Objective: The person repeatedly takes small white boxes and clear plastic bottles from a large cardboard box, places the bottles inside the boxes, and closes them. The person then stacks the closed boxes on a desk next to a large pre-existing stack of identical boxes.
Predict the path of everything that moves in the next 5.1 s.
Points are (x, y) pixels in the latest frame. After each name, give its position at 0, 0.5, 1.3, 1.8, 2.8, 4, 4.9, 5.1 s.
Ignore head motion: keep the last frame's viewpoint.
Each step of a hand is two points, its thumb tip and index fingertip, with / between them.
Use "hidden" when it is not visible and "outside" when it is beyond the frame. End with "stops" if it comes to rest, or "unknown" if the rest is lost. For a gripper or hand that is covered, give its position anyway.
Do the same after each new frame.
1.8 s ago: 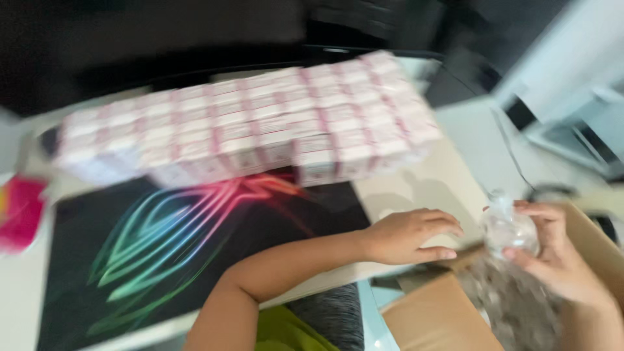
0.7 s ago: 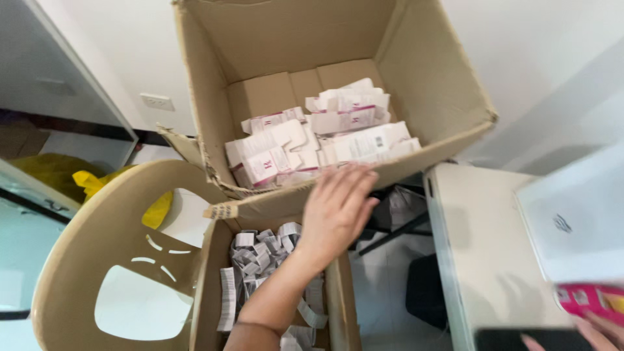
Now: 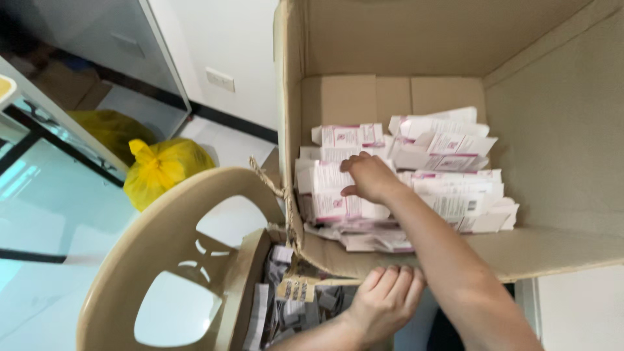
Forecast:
small white and pink box: (333, 190) (335, 195) (421, 332) outside outside outside outside outside
left hand: (411, 289)/(413, 268) (413, 286)/(417, 265) (349, 349)/(352, 337) outside outside outside outside outside
right hand: (347, 199)/(343, 169) (355, 198)/(342, 176) outside outside outside outside outside outside

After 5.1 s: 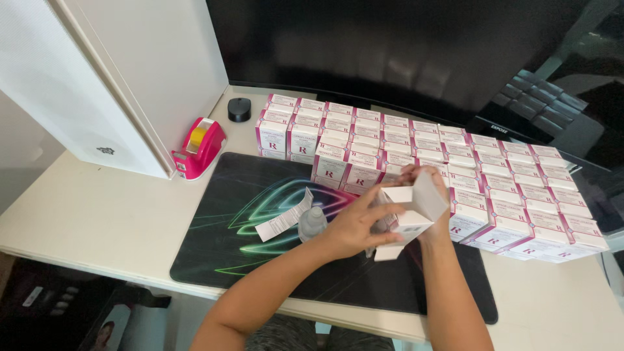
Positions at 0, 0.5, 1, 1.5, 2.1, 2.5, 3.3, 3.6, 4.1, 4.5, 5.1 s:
small white and pink box: (405, 214) (385, 194) (381, 192) (376, 190) (382, 178) (379, 192) (346, 194) stops
folded paper leaflet: (285, 219) (285, 219) (285, 219) (285, 219) (285, 219) (285, 219) (285, 223) (281, 225) (275, 232) (277, 241) (317, 242)
left hand: (400, 242)/(404, 210) (394, 225)/(392, 197) (391, 222)/(385, 198) (388, 213)/(362, 177) (385, 214)/(353, 154) (345, 192)/(330, 137) (304, 195)/(305, 182) (304, 199)/(307, 174) (306, 206)/(314, 164) (314, 209)/(324, 183) (314, 244)/(299, 204)
right hand: (432, 174)/(419, 178) (400, 198)/(395, 185) (393, 201)/(384, 189) (382, 203)/(378, 183) (403, 191)/(421, 166) (366, 208)/(386, 175) (330, 223)/(332, 211) (317, 228)/(309, 217) (335, 218)/(322, 203) (332, 222)/(326, 212) (331, 247)/(323, 216)

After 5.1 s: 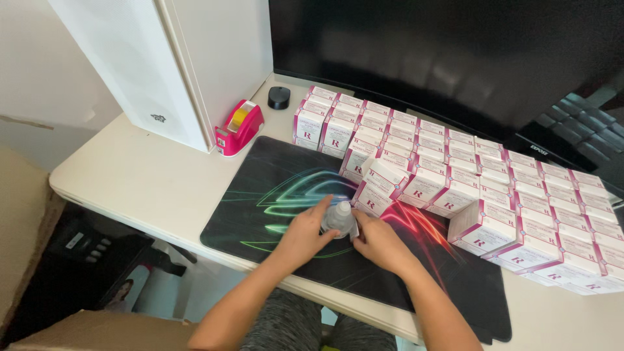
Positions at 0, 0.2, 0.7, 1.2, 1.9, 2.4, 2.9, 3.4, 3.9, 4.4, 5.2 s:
clear plastic bottle: (338, 219) (341, 218) (341, 219) (454, 189) (442, 183) (425, 197) (400, 196) (398, 195) (390, 195) (390, 200) (395, 213)
small white and pink box: (379, 188) (379, 188) (379, 188) (381, 190) (390, 209) (372, 183) (362, 171) (365, 176) (366, 179) (367, 181) (386, 198)
folded paper leaflet: (352, 227) (351, 228) (387, 208) (431, 183) (424, 177) (408, 194) (381, 190) (381, 187) hidden hidden hidden
left hand: (339, 235)/(330, 194) (341, 230)/(326, 193) (325, 223)/(319, 198) (365, 201)/(367, 151) (378, 227)/(388, 180) (366, 192)/(378, 178) (364, 186)/(371, 177) (363, 202)/(375, 181) (365, 201)/(373, 181) (365, 203)/(372, 184) (375, 222)/(389, 207)
right hand: (355, 240)/(351, 209) (342, 248)/(347, 211) (334, 235)/(351, 205) (426, 200)/(445, 183) (424, 195)/(426, 180) (409, 215)/(420, 180) (386, 214)/(407, 179) (384, 210)/(404, 176) (378, 214)/(400, 174) (380, 217)/(397, 179) (384, 214)/(393, 200)

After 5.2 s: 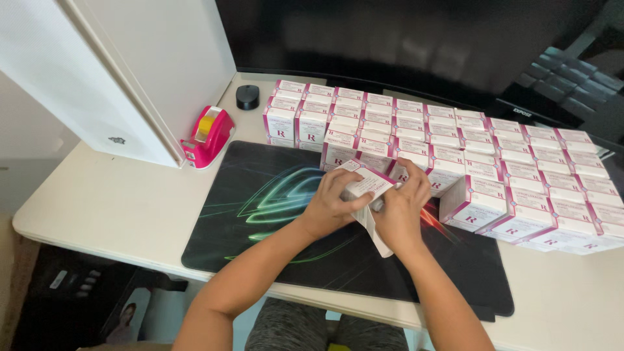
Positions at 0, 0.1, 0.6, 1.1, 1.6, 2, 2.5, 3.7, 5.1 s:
clear plastic bottle: (376, 203) (374, 204) (357, 194) hidden hidden hidden (352, 208) (353, 204) (351, 200)
small white and pink box: (365, 189) (364, 191) (354, 197) (350, 194) (354, 199) (358, 205) (353, 208) stops
left hand: (360, 212)/(371, 197) (359, 213)/(368, 193) (350, 207)/(346, 176) (346, 205)/(342, 181) (342, 212)/(349, 187) (344, 224)/(359, 195) (340, 223)/(348, 191) (342, 219)/(348, 186) (341, 216)/(347, 181)
right hand: (368, 204)/(374, 188) (366, 207)/(375, 192) (362, 208)/(364, 191) (354, 222)/(340, 205) (357, 221)/(347, 199) (360, 227)/(355, 210) (363, 230)/(341, 218) (357, 223)/(352, 212) (358, 213)/(357, 197)

